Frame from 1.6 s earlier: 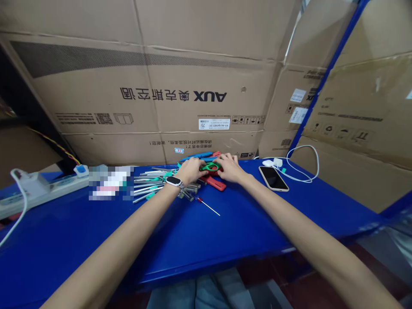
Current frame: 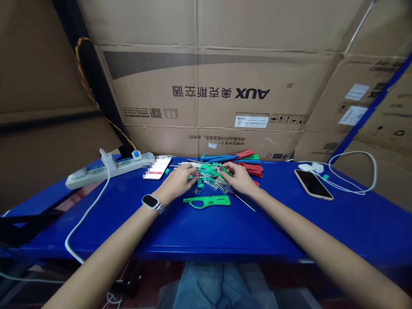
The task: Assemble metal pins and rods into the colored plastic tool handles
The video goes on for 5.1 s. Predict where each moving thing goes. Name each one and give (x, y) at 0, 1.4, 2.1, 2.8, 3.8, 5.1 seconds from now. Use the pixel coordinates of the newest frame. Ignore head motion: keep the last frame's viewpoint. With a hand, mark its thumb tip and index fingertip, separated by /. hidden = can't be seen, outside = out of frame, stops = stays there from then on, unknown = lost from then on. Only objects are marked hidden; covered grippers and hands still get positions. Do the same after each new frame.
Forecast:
silver metal rod assembly: hidden hidden hidden hidden (198, 187) (168, 201)
left hand: (197, 177)/(197, 180) (197, 168)/(205, 164) (199, 169)/(206, 164) (194, 165)/(201, 163) (196, 187)/(195, 189) (203, 204)/(206, 206)
right hand: (221, 172)/(220, 169) (213, 176)/(214, 175) (214, 178)/(213, 171) (222, 180)/(216, 170) (211, 194)/(211, 196) (211, 198)/(211, 200)

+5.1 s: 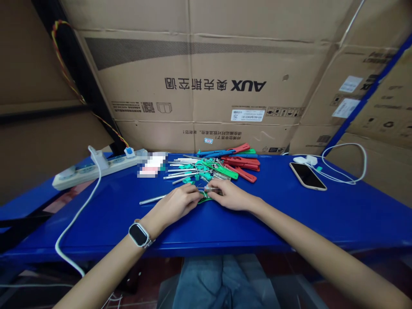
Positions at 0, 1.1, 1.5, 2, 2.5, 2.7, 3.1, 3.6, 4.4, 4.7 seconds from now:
left hand: (201, 200)/(204, 201) (202, 204)/(206, 204) (203, 187)/(205, 182) (203, 193)/(206, 191) (209, 202)/(209, 195) (208, 203)/(210, 195) (209, 203)/(210, 196) (200, 194)/(203, 194) (196, 193)/(199, 197) (196, 196)/(199, 198)
right hand: (208, 193)/(208, 195) (208, 191)/(211, 188) (209, 192)/(210, 190) (211, 192)/(210, 191) (215, 196)/(212, 195) (217, 196)/(212, 194) (217, 196)/(212, 193) (216, 197)/(212, 194) (213, 193)/(209, 190) (205, 193)/(204, 196)

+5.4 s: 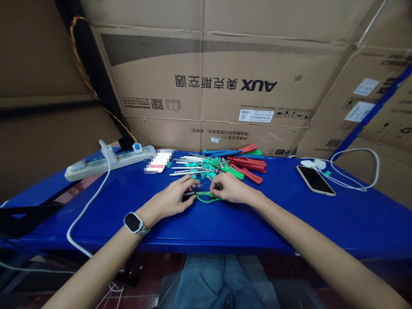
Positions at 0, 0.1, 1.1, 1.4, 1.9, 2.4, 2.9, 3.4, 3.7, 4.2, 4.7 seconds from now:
green plastic handle shell (base half): (209, 197) (209, 196) (206, 197) (206, 198) (207, 198) (208, 199) (208, 200) (210, 200) (213, 198) (220, 198) (219, 198)
silver metal rod assembly: (188, 194) (186, 194) (188, 194) (188, 195) (189, 193) (190, 195) (189, 195) (186, 196) (185, 196) (177, 194) (174, 196)
left hand: (195, 194)/(201, 188) (193, 196)/(199, 192) (195, 195)/(202, 185) (196, 195)/(203, 186) (197, 195)/(201, 191) (195, 196)/(204, 195) (197, 196)/(201, 199) (200, 195)/(199, 201) (199, 195)/(198, 199) (212, 197)/(216, 196) (208, 201)/(216, 194)
right hand: (214, 192)/(211, 195) (214, 192)/(212, 195) (202, 196)/(200, 195) (201, 195)/(200, 196) (202, 196)/(201, 195) (203, 195)/(201, 196) (203, 197)/(202, 197) (209, 187)/(202, 190) (225, 189)/(220, 188) (226, 196)/(221, 195) (226, 196)/(221, 195)

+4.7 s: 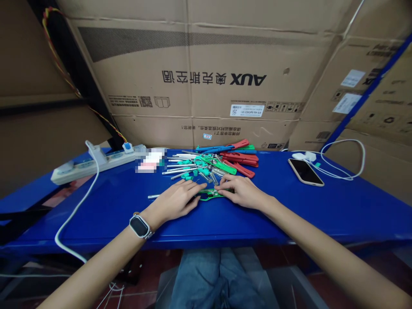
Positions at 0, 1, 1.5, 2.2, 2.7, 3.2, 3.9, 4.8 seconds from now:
silver metal rod assembly: (166, 195) (167, 194) (173, 194) (181, 194) (166, 195) (168, 199) (177, 197) (171, 199)
left hand: (200, 197)/(208, 191) (197, 190)/(201, 193) (192, 189)/(196, 195) (195, 189)/(199, 194) (201, 195)/(204, 199) (203, 198)/(207, 193) (194, 171)/(197, 172) (199, 193)/(201, 194)
right hand: (218, 192)/(213, 191) (211, 189)/(208, 192) (213, 189)/(210, 193) (214, 190)/(209, 193) (213, 189)/(209, 193) (215, 184)/(208, 185) (203, 173)/(207, 173) (212, 190)/(209, 191)

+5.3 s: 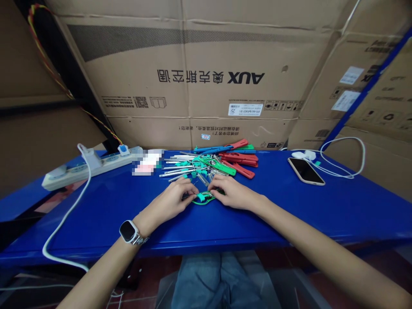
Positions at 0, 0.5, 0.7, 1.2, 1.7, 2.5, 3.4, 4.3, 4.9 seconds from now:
green plastic handle shell (cover half): hidden hidden hidden hidden hidden hidden (222, 166) (208, 172) (207, 180)
silver metal rod assembly: (169, 205) (168, 206) (168, 206) (167, 208) hidden hidden hidden (179, 197) (179, 196)
left hand: (196, 195)/(199, 197) (197, 195)/(200, 197) (198, 195)/(202, 197) (200, 195)/(200, 197) (199, 202)/(198, 206) (198, 201)/(201, 200) (203, 183)/(201, 182) (195, 174)/(193, 176) (189, 196)/(189, 193)
right hand: (211, 191)/(208, 194) (211, 191)/(208, 194) (211, 191)/(208, 194) (204, 199)/(203, 196) (207, 197)/(204, 199) (205, 197)/(205, 197) (214, 169)/(214, 163) (212, 178)/(205, 175) (207, 188)/(202, 175)

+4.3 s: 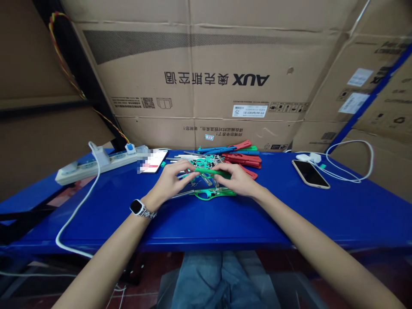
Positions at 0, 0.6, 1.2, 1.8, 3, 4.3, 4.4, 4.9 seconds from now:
green plastic handle shell (cover half): (212, 172) (211, 180) (207, 186) (207, 187) (207, 191) stops
silver metal rod assembly: (182, 195) (182, 194) (183, 194) (183, 194) (183, 194) (181, 193) (181, 193) (173, 186)
left hand: (199, 174)/(197, 175) (192, 194)/(192, 192) (193, 191)/(195, 194) (193, 191)/(192, 197) (193, 197)/(193, 191) (192, 193)/(193, 194) (192, 193)/(193, 194) (192, 190)/(191, 189)
right hand: (215, 177)/(208, 175) (210, 187)/(206, 174) (206, 194)/(202, 180) (206, 196)/(202, 182) (207, 202)/(204, 189) (211, 190)/(209, 192) (210, 190)/(209, 191) (210, 196)/(213, 191)

